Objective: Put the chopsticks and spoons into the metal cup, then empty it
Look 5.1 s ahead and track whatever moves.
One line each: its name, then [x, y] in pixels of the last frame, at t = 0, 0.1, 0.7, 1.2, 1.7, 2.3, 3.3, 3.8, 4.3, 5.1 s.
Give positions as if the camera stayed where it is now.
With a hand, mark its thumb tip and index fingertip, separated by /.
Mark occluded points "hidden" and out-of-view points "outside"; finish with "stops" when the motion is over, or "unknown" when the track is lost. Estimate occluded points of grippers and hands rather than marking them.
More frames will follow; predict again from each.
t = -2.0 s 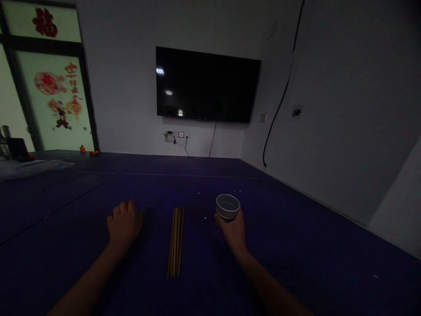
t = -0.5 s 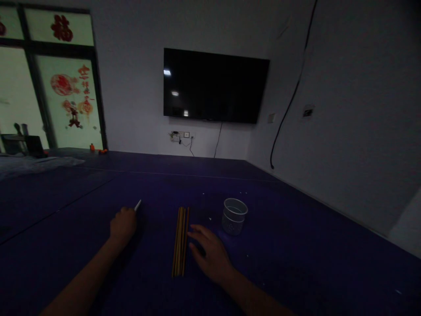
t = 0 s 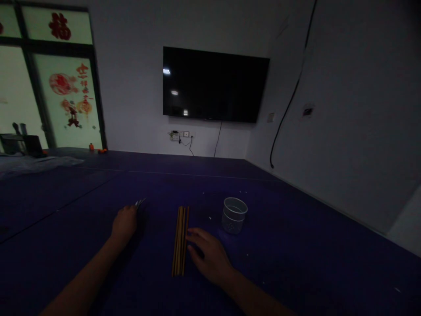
white ceramic soup spoon: [136, 205] [138, 200] [190, 233] [192, 236] stops
large oval metal spoon: [140, 203] [143, 197] [191, 212] [185, 214] hidden hidden [200, 234] [208, 237] [204, 232] [205, 233]
slender metal spoon: [136, 216] [136, 216] [136, 216] [136, 216] [136, 216] [136, 216] [136, 216] [136, 211] [136, 210] [204, 225]
left hand: [130, 215]/[135, 214] [135, 209]/[139, 206] [188, 227]/[191, 218] [182, 224]/[187, 218] [177, 223]/[183, 216] [178, 224]/[185, 220] [182, 243]/[189, 223] [135, 218]/[130, 220] [132, 220]/[134, 223] [182, 240]/[196, 228]
right hand: [191, 250]/[183, 240] [191, 249]/[183, 238] [186, 255]/[185, 227] [186, 255]/[184, 230] [187, 257]/[182, 234] [190, 253]/[185, 231] [203, 232]/[197, 230] [211, 235]/[200, 229] [210, 233]/[199, 222] [210, 234]/[199, 221]

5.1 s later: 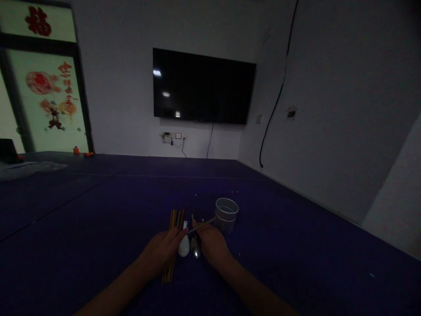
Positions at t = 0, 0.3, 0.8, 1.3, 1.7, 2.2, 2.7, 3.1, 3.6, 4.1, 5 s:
slender metal spoon: [196, 228] [188, 223] [181, 230] [172, 240] [203, 224] [210, 241] [208, 241] [207, 241] [205, 232] stops
left hand: [174, 244]/[189, 232] [172, 239]/[182, 231] [177, 244]/[184, 241] [176, 230]/[180, 228] [174, 230]/[178, 227] [176, 233]/[180, 233] [175, 233]/[179, 232] [177, 238]/[183, 232] stops
right hand: [204, 236]/[192, 224] [197, 243]/[187, 235] [184, 250]/[178, 231] [185, 247]/[179, 242] [206, 230]/[198, 226] [209, 233]/[204, 237] [208, 232]/[206, 236] [205, 230]/[205, 235] [192, 240]/[194, 250] stops

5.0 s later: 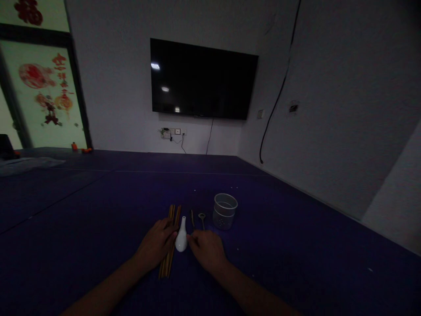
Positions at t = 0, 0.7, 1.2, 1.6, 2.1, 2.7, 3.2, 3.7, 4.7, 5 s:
slender metal spoon: [203, 226] [203, 226] [203, 226] [203, 226] [202, 227] [203, 236] [200, 235] [199, 225] stops
left hand: [176, 234]/[181, 229] [175, 234]/[180, 230] [175, 234]/[180, 230] [175, 233]/[180, 229] [179, 238]/[185, 226] [182, 243]/[186, 230] [172, 227]/[171, 230] [175, 232]/[165, 243] [167, 231]/[162, 243] [168, 231]/[163, 243]
right hand: [189, 236]/[192, 246] [185, 242]/[188, 248] [185, 241]/[189, 249] [187, 239]/[190, 247] [198, 231]/[198, 227] [203, 231]/[202, 233] [199, 229]/[198, 229] [193, 232]/[189, 239] stops

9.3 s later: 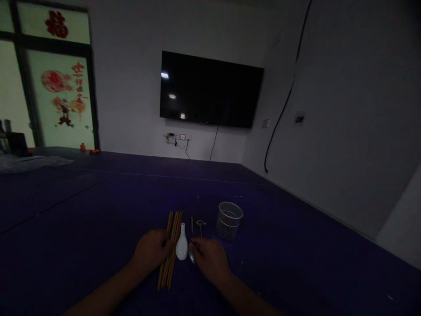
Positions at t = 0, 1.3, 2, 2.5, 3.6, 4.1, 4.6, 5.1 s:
right hand: [193, 246]/[189, 245] [192, 246]/[189, 245] [190, 249]/[188, 254] [189, 249]/[187, 251] stops

